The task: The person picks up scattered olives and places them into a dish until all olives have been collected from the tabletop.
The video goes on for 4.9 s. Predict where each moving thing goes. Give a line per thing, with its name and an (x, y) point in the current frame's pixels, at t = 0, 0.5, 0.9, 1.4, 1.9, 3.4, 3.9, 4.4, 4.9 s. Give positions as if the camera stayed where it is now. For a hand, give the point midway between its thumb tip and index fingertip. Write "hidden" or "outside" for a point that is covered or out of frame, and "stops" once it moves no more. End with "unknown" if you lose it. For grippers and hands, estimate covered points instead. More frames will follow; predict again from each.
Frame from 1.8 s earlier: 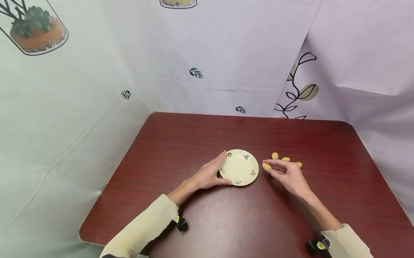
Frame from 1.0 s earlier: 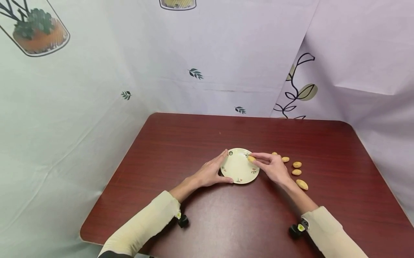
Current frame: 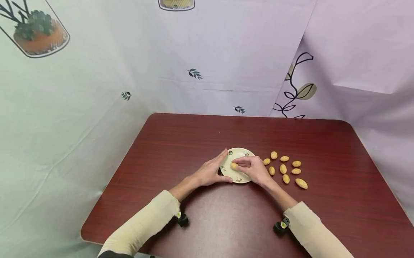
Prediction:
right hand: (231, 166) (227, 171) (227, 173) (227, 173) (230, 167) (277, 159) (293, 168) (297, 178) (299, 181)

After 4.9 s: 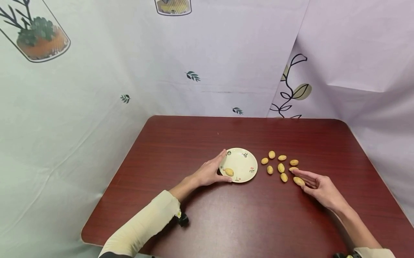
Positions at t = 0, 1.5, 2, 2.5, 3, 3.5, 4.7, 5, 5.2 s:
long yellow olive: (299, 181) (300, 178) (299, 177) (294, 172) (288, 167) (278, 165) (256, 161) (249, 161) (246, 161)
right hand: (296, 179) (298, 178) (299, 174) (295, 170) (288, 165) (277, 162) (253, 160) (247, 160) (243, 161)

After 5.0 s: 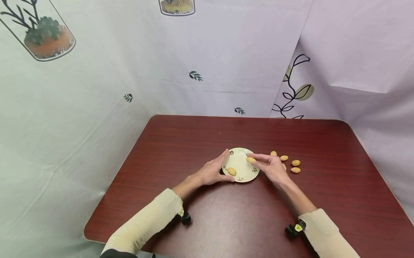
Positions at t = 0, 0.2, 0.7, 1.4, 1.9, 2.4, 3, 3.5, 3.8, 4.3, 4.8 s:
long yellow olive: (251, 161) (248, 161) (241, 163) (235, 164) (232, 166) stops
right hand: (248, 160) (245, 161) (238, 164) (231, 163) (229, 165) (229, 166) (228, 166) (229, 165) (230, 164) (234, 159) (250, 151)

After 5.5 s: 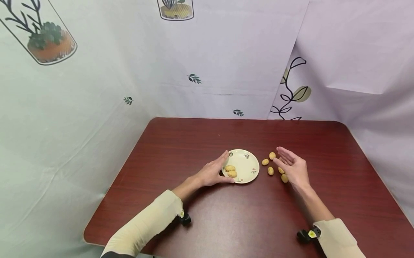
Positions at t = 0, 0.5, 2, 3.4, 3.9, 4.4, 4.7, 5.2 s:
yellow olive: (281, 170) (281, 170) (281, 168) (279, 162) (272, 160) (262, 159) (258, 158) (251, 160)
right hand: (275, 154) (280, 162) (280, 168) (278, 161) (269, 159) (261, 158) (256, 158) (248, 161)

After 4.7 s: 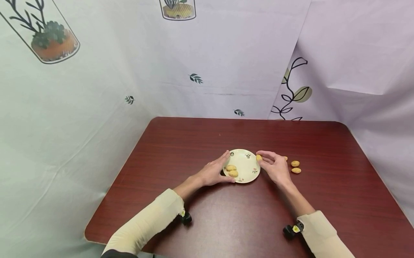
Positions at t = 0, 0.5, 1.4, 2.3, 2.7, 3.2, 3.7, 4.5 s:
yellow olive: (259, 158) (252, 160) (243, 162) (237, 162) (235, 162) (234, 162) stops
right hand: (257, 158) (249, 160) (240, 162) (234, 162) (232, 162) stops

